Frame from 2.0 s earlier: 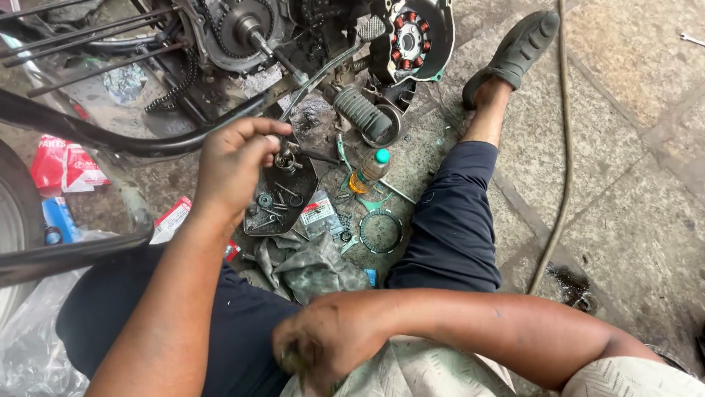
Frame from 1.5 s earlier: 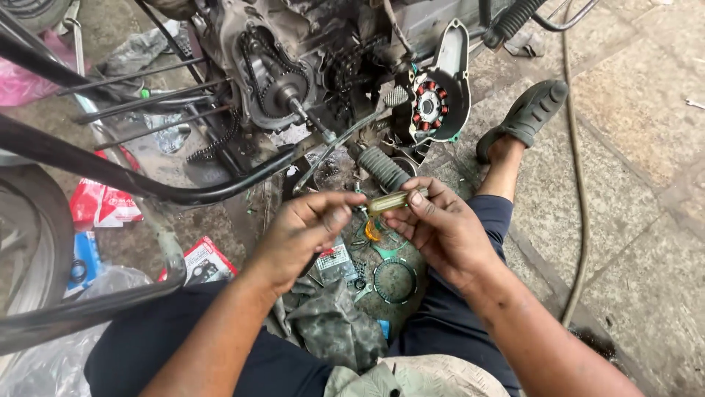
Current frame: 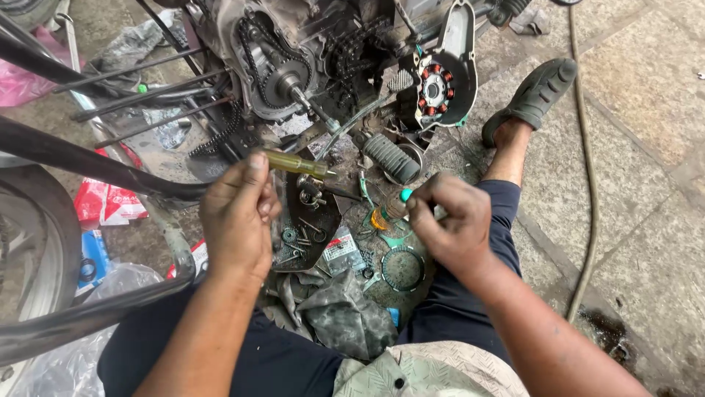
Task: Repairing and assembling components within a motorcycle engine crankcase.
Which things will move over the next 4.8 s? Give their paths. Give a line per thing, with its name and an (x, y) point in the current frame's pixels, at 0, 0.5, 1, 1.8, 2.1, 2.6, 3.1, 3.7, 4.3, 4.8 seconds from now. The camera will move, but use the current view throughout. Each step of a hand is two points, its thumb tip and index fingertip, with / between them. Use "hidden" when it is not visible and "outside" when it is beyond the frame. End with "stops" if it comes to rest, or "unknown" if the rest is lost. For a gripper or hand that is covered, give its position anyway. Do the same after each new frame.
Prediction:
small translucent yellow screwdriver: (293, 164) (293, 173) (314, 185) (317, 221) (316, 223) (280, 218) (294, 217) (286, 213) (233, 188) (225, 179)
metal T-handle socket wrench: (419, 214) (419, 214) (467, 189) (608, 117) (613, 131) (511, 234) (445, 257) (416, 244) (440, 231) (321, 281)
long screwdriver with grimy amber handle: hidden (417, 280) (417, 280) (417, 280) (417, 280) (417, 280) (417, 280) (417, 280) (417, 280) (383, 270)
left hand: (261, 160)/(272, 169) (302, 179)/(299, 169) (333, 194)/(323, 177) (342, 230)/(339, 206) (335, 234)/(330, 206) (307, 228)/(298, 200) (309, 226)/(297, 197) (307, 220)/(294, 195) (249, 196)/(262, 182) (194, 169)/(219, 160)
right hand: (413, 203)/(413, 204) (413, 204)/(418, 202) (432, 206)/(436, 207) (642, 169)/(621, 145) (592, 207)/(580, 187) (526, 291)/(508, 257) (499, 289)/(488, 265) (496, 287)/(483, 261) (510, 272)/(489, 252) (380, 279)/(381, 273)

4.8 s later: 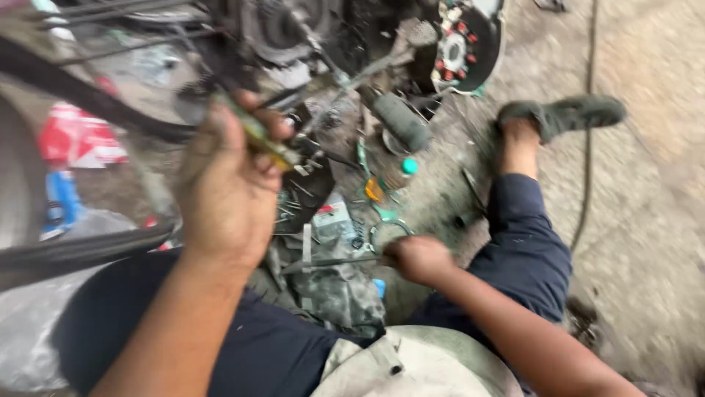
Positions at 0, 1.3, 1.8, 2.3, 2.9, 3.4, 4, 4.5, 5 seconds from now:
small translucent yellow screwdriver: (253, 131) (335, 208) (341, 223) (346, 228) (345, 216) (313, 215) (330, 222) (264, 148) (314, 202)
metal T-handle socket wrench: (339, 262) (334, 324) stops
long screwdriver with grimy amber handle: (391, 256) hidden (464, 238) (431, 228) (432, 233) (416, 358) hidden (574, 182) (519, 226)
left hand: (219, 113)/(250, 107) (368, 183)/(322, 217) (380, 201)/(330, 232) (384, 204)/(340, 232) (380, 198)/(337, 219) (357, 185)/(301, 216) (373, 201)/(317, 231) (304, 144)/(296, 174) (355, 179)/(317, 212)

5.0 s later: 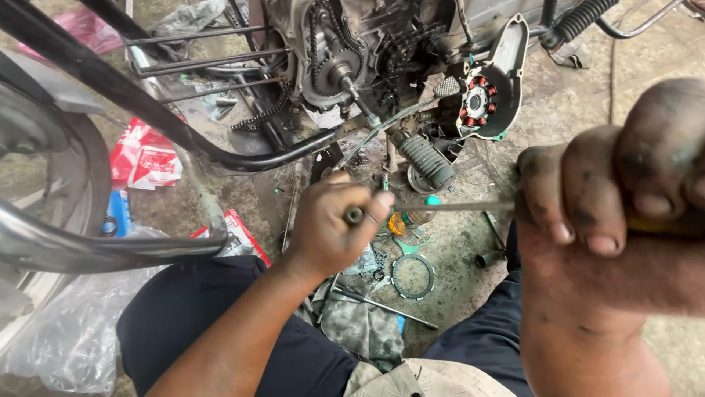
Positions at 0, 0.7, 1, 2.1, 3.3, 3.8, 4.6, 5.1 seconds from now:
small translucent yellow screwdriver: (354, 215) (370, 232) (373, 235) (345, 181) (361, 179) (387, 58) (377, 33) (372, 44)
long screwdriver with grimy amber handle: (512, 206) (488, 290) (487, 284) (328, 291) stops
left hand: (388, 196)/(355, 224) (402, 206)/(363, 234) (405, 214)/(368, 238) (319, 145)/(354, 153) (279, 141)/(332, 134) (316, 88)/(297, 65) (326, 21)/(325, 6) (328, 26)/(324, 16)
right hand: outside/(666, 217) (476, 312)/(461, 287) (470, 312)/(458, 286) (373, 216)/(374, 196) (343, 191)/(353, 182) (349, 67)/(351, 60) (343, 34)/(349, 26) (342, 36)/(345, 27)

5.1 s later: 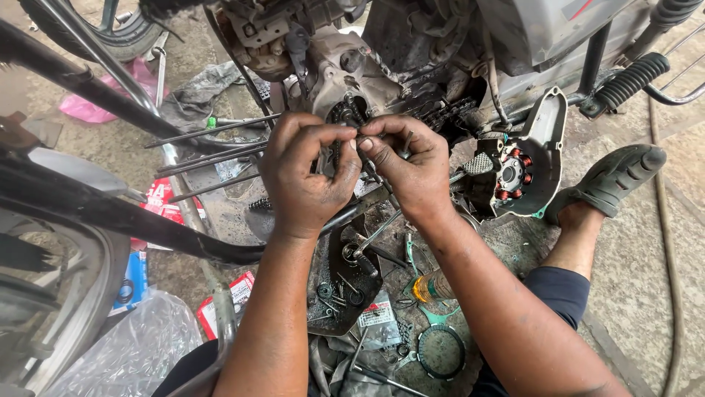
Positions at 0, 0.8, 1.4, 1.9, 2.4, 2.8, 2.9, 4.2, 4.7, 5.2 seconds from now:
small translucent yellow screwdriver: (399, 144) (389, 156) (356, 143) (354, 141) (355, 152) (357, 130) (356, 129) (359, 144) (353, 141) hidden
left hand: (350, 140)/(346, 134) (342, 126)/(304, 111) (339, 124)/(307, 119) (344, 125)/(307, 119) (344, 124)/(308, 119) (345, 125)/(307, 118) (345, 125)/(307, 117) (340, 131)/(307, 114) (340, 133)/(307, 116) (345, 129)/(309, 111)
right hand: (365, 143)/(369, 131) (356, 123)/(362, 122) (356, 161)/(359, 125) (353, 153)/(353, 125) (355, 142)/(354, 118) (366, 137)/(356, 117) (367, 137)/(356, 116) (359, 156)/(355, 126) (358, 154)/(353, 129) (353, 148)/(353, 124)

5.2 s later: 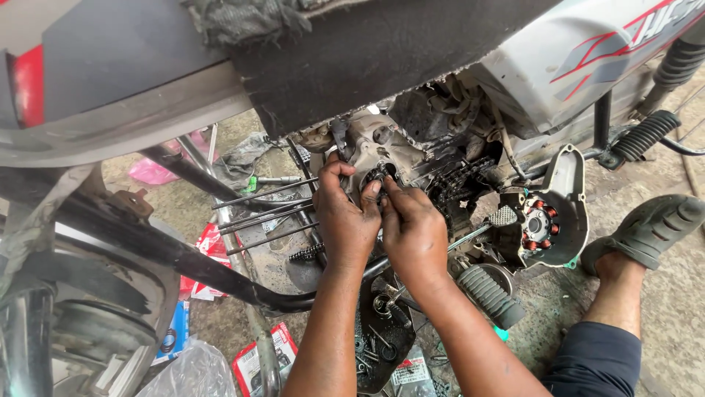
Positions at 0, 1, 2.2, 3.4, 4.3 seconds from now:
small translucent yellow screwdriver: hidden hidden (460, 385) outside outside
left hand: (380, 184)/(350, 171) (375, 178)/(341, 164) (434, 326)/(433, 324) (450, 374)/(449, 369) (441, 392)/(441, 388)
right hand: (389, 200)/(388, 180) (503, 376)/(438, 341) (464, 392)/(458, 381) (646, 318)/(635, 306) (620, 294)/(613, 280)

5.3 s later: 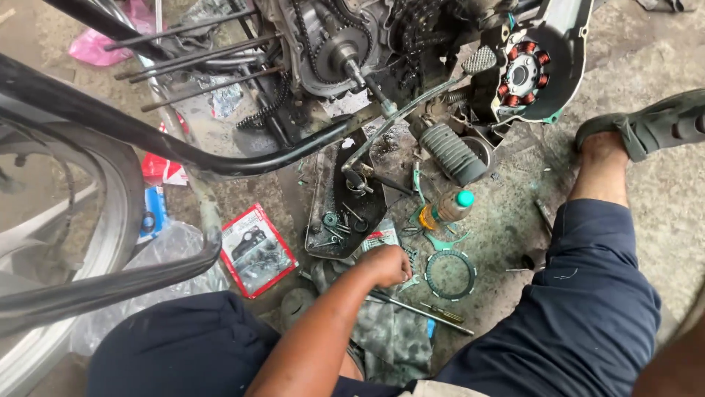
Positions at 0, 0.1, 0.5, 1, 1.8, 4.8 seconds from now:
tiny metal fastener: (411, 276) (400, 273) (405, 210) (300, 51) hidden hidden
left hand: (401, 278)/(406, 276) (395, 273)/(399, 271) (401, 218)/(402, 213) (299, 69)/(295, 57) (293, 17)/outside unknown
right hand: (667, 179)/(654, 124) (612, 211)/(604, 161) (408, 224)/(407, 196) (312, 55)/(307, 48) (318, 24)/(323, 11) outside

